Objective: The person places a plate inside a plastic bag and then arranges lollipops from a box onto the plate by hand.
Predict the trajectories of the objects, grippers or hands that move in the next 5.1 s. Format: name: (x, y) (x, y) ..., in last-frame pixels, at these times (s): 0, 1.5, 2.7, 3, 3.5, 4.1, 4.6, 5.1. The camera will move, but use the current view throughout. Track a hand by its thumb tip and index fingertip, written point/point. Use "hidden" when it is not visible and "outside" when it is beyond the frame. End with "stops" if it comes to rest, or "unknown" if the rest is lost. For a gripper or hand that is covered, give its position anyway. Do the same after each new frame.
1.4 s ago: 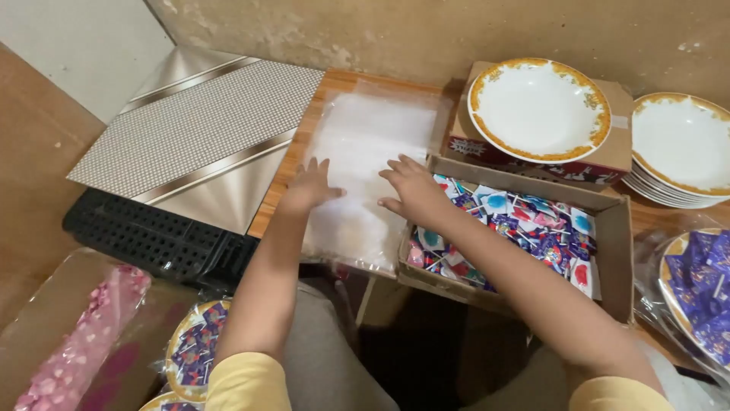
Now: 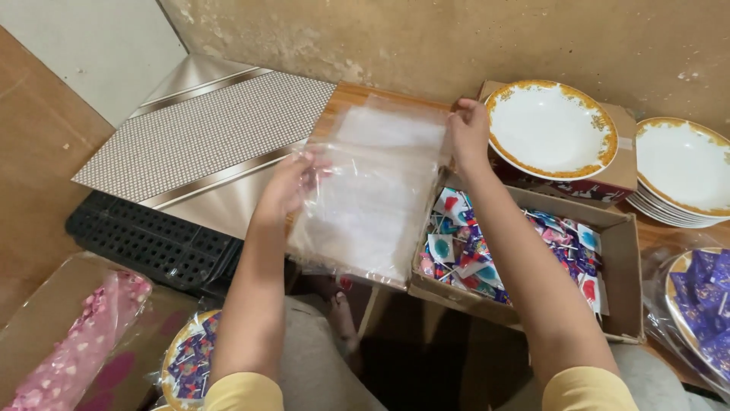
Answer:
clear plastic bag: (359, 211) (555, 95) (558, 75) (561, 72) (565, 90) (552, 94) (547, 99) (560, 114)
left hand: (313, 152)/(317, 150) (538, 89)/(503, 46) (495, 70)/(500, 60) (493, 77)/(496, 68) (493, 112)/(506, 93) (488, 117)/(486, 102) (487, 121)/(483, 101) (495, 125)/(493, 109)
right hand: (453, 116)/(462, 101) (622, 108)/(607, 91) (610, 93)/(607, 90) (622, 90)/(619, 83) (628, 122)/(620, 113) (613, 132)/(635, 114) (604, 137)/(627, 112) (617, 139)/(637, 133)

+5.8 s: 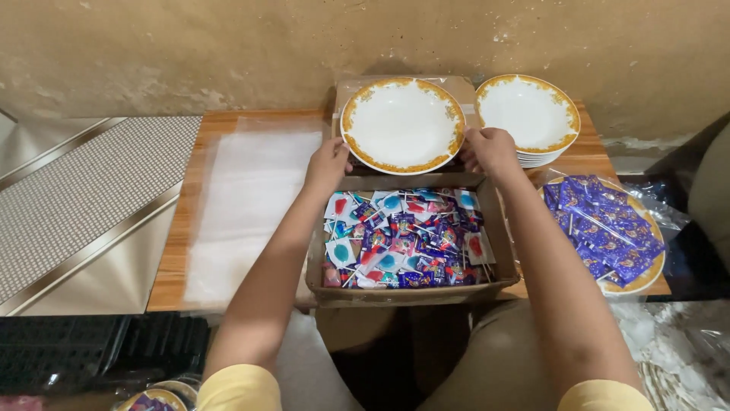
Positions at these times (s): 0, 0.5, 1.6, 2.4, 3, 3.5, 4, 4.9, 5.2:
purple wrapped lollipop: hidden hidden (408, 178) (393, 107) (398, 111) stops
purple wrapped lollipop: hidden hidden hidden hidden hidden hidden (391, 176) (379, 107) (384, 112)
left hand: (346, 143)/(345, 141) (363, 220)/(360, 208) (341, 210)/(340, 214) (353, 215)/(351, 221) (347, 213)/(346, 217) (358, 221)/(355, 227) (354, 192)/(356, 189) (361, 126)/(364, 128) (367, 130)/(363, 128)
right hand: (468, 129)/(470, 139) (424, 201)/(408, 195) (448, 177)/(458, 180) (419, 128)/(415, 127) (429, 200)/(428, 195) (420, 204)/(419, 200) (464, 197)/(466, 199) (465, 190)/(471, 196) (464, 191)/(470, 196)

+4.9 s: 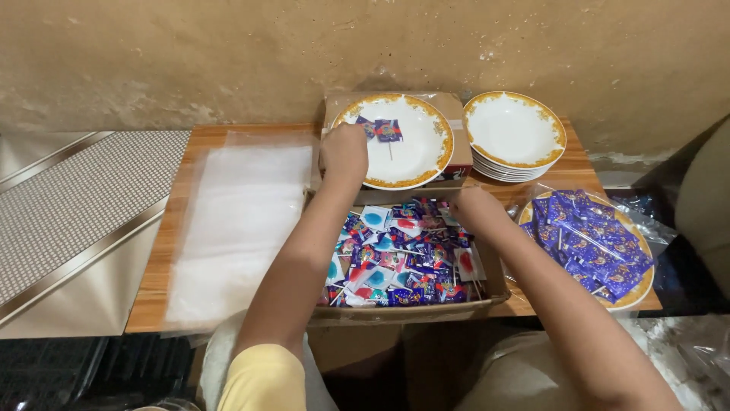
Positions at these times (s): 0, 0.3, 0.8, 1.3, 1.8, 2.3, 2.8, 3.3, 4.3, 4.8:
purple wrapped lollipop: hidden hidden hidden hidden (425, 157) (405, 132) stops
purple wrapped lollipop: hidden hidden hidden hidden hidden hidden hidden hidden (420, 162) (374, 136)
left hand: (349, 147)/(351, 148) (354, 151)/(350, 148) (338, 268)/(341, 272) (338, 250)/(335, 248) (343, 254)/(351, 243) (327, 263)/(331, 258) (322, 246)/(327, 253) (331, 241)/(336, 246) (390, 178)/(390, 177) (350, 156)/(351, 155)
right hand: (453, 210)/(458, 216) (452, 211)/(457, 216) (453, 218)/(457, 222) (431, 229)/(429, 228) (451, 170)/(455, 169) (429, 145)/(431, 150) (454, 171)/(475, 170) (428, 221)/(432, 217) (449, 219)/(452, 219) (446, 219)/(449, 221)

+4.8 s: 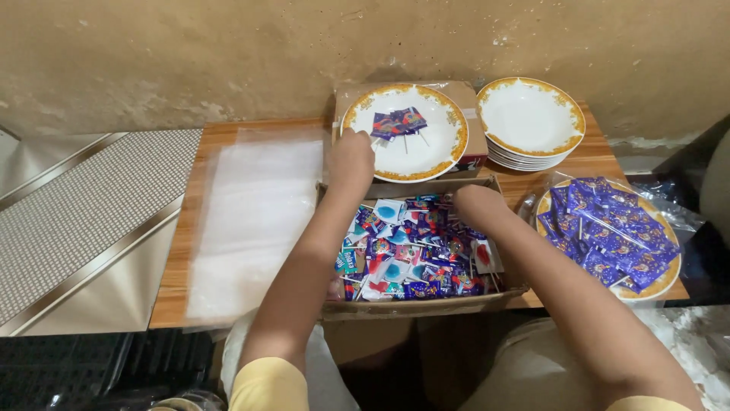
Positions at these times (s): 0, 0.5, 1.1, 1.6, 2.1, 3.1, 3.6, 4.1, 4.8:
purple wrapped lollipop: hidden hidden hidden (428, 220) (432, 149) (412, 117) stops
left hand: (362, 150)/(362, 148) (373, 145)/(368, 138) (368, 209)/(370, 210) (375, 209)/(374, 209) (355, 244)/(359, 246) (343, 243)/(345, 244) (343, 240)/(345, 242) (353, 241)/(352, 243) (350, 237)/(350, 244)
right hand: (461, 210)/(464, 213) (459, 216)/(460, 217) (461, 214)/(465, 215) (460, 215)/(457, 215) (459, 157)/(460, 153) (417, 175)/(417, 173) (449, 220)/(454, 219) (445, 218)/(444, 219) (452, 215)/(451, 208)

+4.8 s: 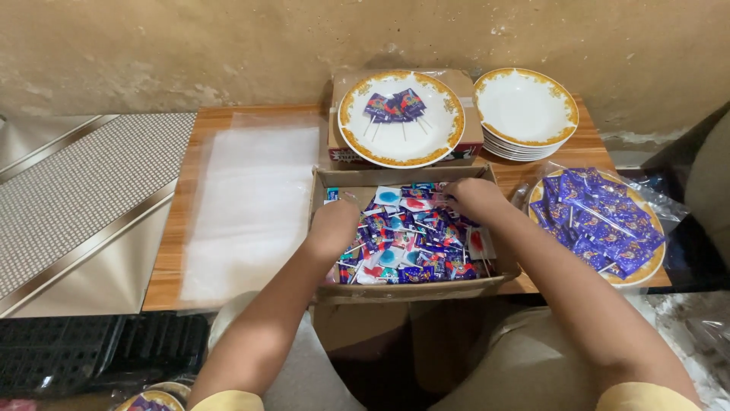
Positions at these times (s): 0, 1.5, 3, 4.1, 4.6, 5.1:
purple wrapped lollipop: hidden (404, 144) (377, 102) stops
purple wrapped lollipop: hidden hidden hidden (405, 149) (397, 119) (406, 116)
left hand: (346, 223)/(346, 229) (371, 165)/(368, 166) (387, 217)/(383, 214) (340, 216)/(344, 221) (336, 219)/(339, 221) (336, 222)/(340, 224)
right hand: (448, 203)/(446, 196) (466, 199)/(470, 199) (468, 198)/(471, 198) (433, 161)/(434, 156) (424, 136)/(422, 136) (425, 135)/(424, 133)

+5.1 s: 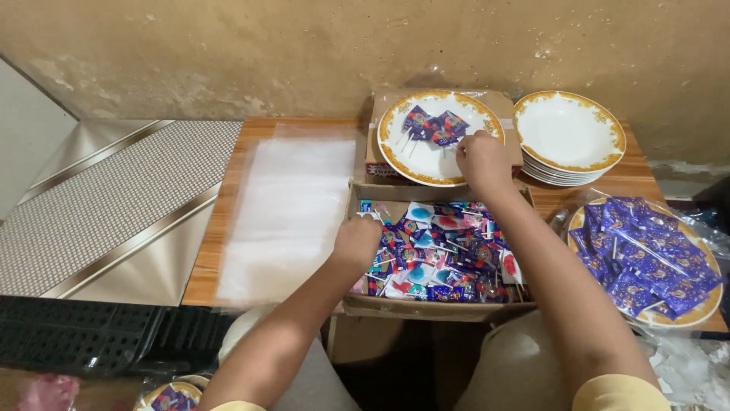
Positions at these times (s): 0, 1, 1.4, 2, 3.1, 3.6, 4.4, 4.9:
purple wrapped lollipop: hidden hidden hidden (416, 217) (430, 134) (418, 121) stops
left hand: (368, 235)/(371, 237) (363, 242)/(367, 243) (364, 242)/(367, 243) (378, 229)/(377, 228) (401, 152)/(399, 153) (391, 136)/(392, 135) (389, 216)/(384, 217) (373, 224)/(377, 227)
right hand: (463, 154)/(462, 152) (461, 209)/(461, 209) (467, 240)/(472, 238) (441, 239)/(442, 234) (480, 229)/(481, 228) (481, 227)/(481, 229) (482, 226)/(487, 228) (471, 217)/(465, 219)

